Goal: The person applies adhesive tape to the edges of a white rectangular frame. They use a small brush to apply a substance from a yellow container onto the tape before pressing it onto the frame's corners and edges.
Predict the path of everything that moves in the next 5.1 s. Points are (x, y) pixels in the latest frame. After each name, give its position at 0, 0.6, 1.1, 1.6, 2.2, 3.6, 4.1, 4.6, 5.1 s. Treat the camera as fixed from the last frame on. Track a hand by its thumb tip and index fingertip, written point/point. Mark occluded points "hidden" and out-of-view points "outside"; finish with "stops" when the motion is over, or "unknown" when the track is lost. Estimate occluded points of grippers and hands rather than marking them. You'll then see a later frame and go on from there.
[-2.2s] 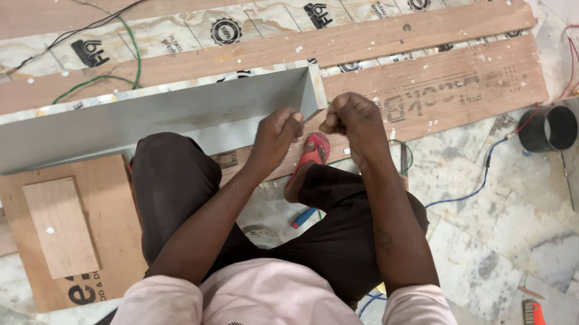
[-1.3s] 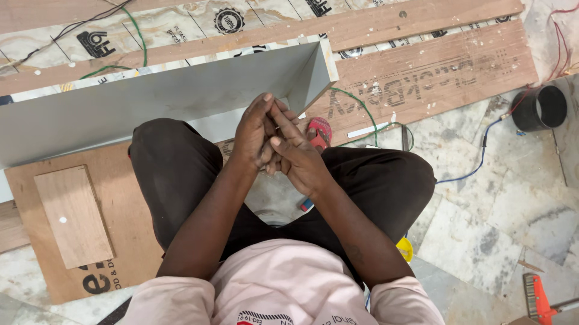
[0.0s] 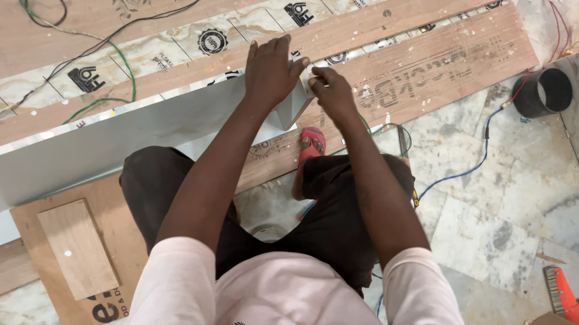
left hand: (308, 61)/(289, 42) (303, 53)/(288, 61) (297, 58)/(289, 59) (297, 58)/(288, 54) (305, 81)/(291, 62) unknown
right hand: (313, 79)/(316, 69) (302, 86)/(306, 85) (305, 74)/(308, 81) (308, 94)/(311, 83) (306, 97)/(311, 89) (269, 73)/(272, 65) (295, 88)/(304, 73) (293, 91)/(299, 77) (293, 94)/(299, 79)

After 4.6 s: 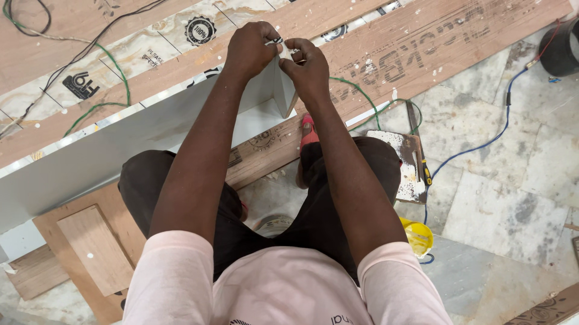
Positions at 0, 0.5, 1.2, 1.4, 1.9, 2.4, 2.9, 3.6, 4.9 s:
left hand: (280, 50)/(275, 40) (280, 53)/(275, 45) (273, 59)/(269, 53) (274, 64)/(269, 54) (271, 69)/(268, 56) (272, 69)/(267, 58) (273, 68)/(268, 56) (273, 67)/(268, 56) (281, 82)/(266, 58)
right hand: (281, 63)/(287, 46) (281, 67)/(288, 49) (292, 76)/(286, 57) (292, 75)/(286, 55) (291, 74)/(282, 59) (295, 81)/(277, 61) (284, 91)/(278, 60) (280, 100)/(278, 62) (284, 88)/(282, 62)

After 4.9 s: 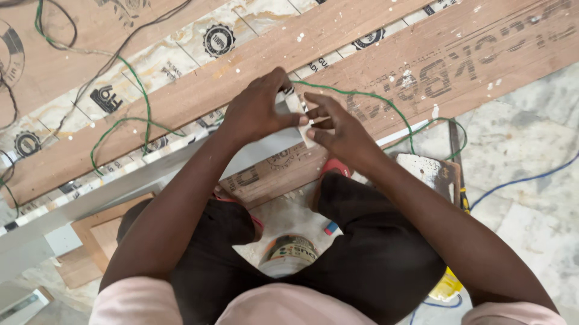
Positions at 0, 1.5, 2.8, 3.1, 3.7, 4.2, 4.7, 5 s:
roll of cream masking tape: hidden (317, 251) (294, 261) (279, 241) (270, 227) (271, 225) (268, 228) (270, 224)
right hand: (307, 133)/(305, 96) (314, 266)/(312, 263) (330, 254)/(339, 247) (324, 241)/(318, 237) (311, 242)/(316, 243) (308, 244)/(316, 248) (302, 246)/(311, 248) (304, 241)/(313, 251)

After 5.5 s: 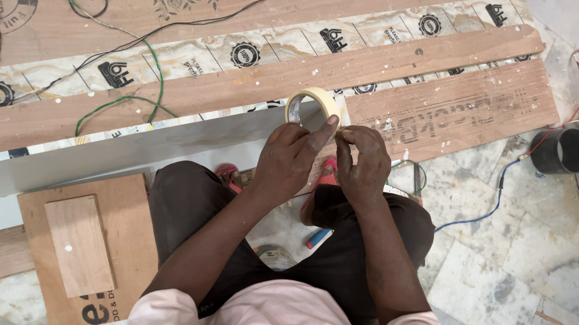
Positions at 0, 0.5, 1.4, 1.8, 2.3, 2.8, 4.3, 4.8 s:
roll of cream masking tape: (312, 115) (313, 117) (305, 130) (313, 136) (306, 115) (296, 98) (305, 109) (304, 126)
short strip of masking tape: hidden hidden hidden hidden (343, 107) (332, 89) (337, 94) (346, 95)
left hand: (316, 149)/(332, 121) (316, 149)/(329, 117) (321, 155)/(326, 111) (322, 159)/(326, 111) (325, 112)/(324, 110) (316, 85)/(309, 89) (315, 105)/(308, 102) (324, 113)/(327, 93)
right hand: (338, 135)/(348, 132) (337, 136)/(348, 131) (351, 137)/(370, 118) (336, 138)/(347, 123) (370, 100)/(375, 89) (353, 87)/(357, 80) (360, 83)/(364, 75) (367, 82)/(378, 66)

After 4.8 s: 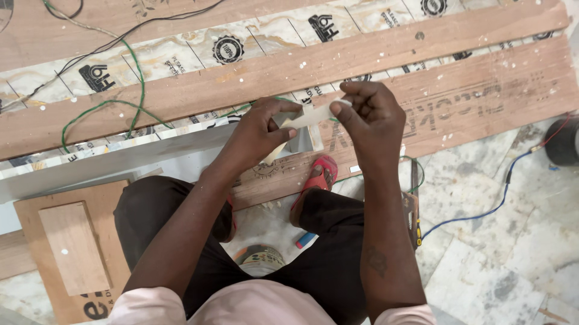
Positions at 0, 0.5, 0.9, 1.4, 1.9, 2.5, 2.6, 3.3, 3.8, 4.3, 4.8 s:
roll of cream masking tape: (274, 147) (273, 154) (273, 150) (278, 152) (273, 144) (270, 128) (271, 120) hidden hidden (236, 195) (236, 195)
short strip of masking tape: (315, 116) (309, 118) (312, 121) (311, 116) (310, 118) (310, 112) (311, 109) (351, 96) (319, 104) (312, 106) (312, 106)
left hand: (294, 134)/(298, 112) (289, 127)/(290, 120) (282, 137)/(280, 126) (276, 129)/(282, 129) (282, 130)/(280, 140) (269, 117)/(275, 129) (266, 114)/(280, 123) (271, 168)/(271, 167) (287, 110)/(297, 122) (296, 109)/(295, 123) (296, 107)/(296, 123)
right hand: (333, 104)/(346, 87) (328, 100)/(340, 87) (341, 95)/(350, 87) (339, 95)/(347, 87) (337, 97)/(348, 87) (336, 99)/(345, 96) (337, 100)/(346, 96) (386, 78)/(392, 75) (346, 92)/(349, 89) (331, 99)/(335, 95) (331, 99)/(336, 96)

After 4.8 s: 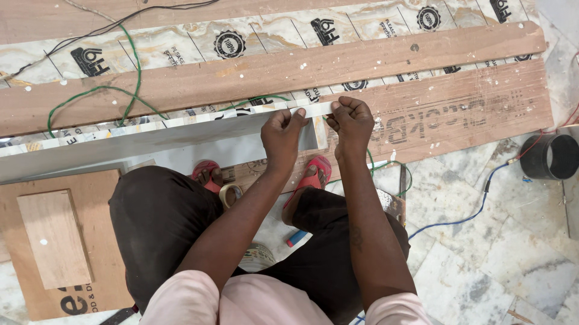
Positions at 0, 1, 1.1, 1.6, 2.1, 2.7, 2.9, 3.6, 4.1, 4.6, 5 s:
left hand: (301, 110)/(299, 125) (302, 112)/(300, 125) (301, 111)/(299, 126) (299, 112)/(299, 126) (299, 112)/(301, 124) (303, 112)/(305, 122) (306, 113)/(307, 119) (305, 110)/(308, 113) stops
right hand: (336, 102)/(340, 100) (337, 105)/(342, 104) (337, 105)/(341, 105) (336, 106)/(340, 107) (334, 107)/(338, 107) (327, 110)/(331, 107) (328, 111)/(330, 107) (326, 112)/(323, 108) (329, 105)/(323, 115) (328, 112)/(322, 109) (323, 105)/(324, 116)

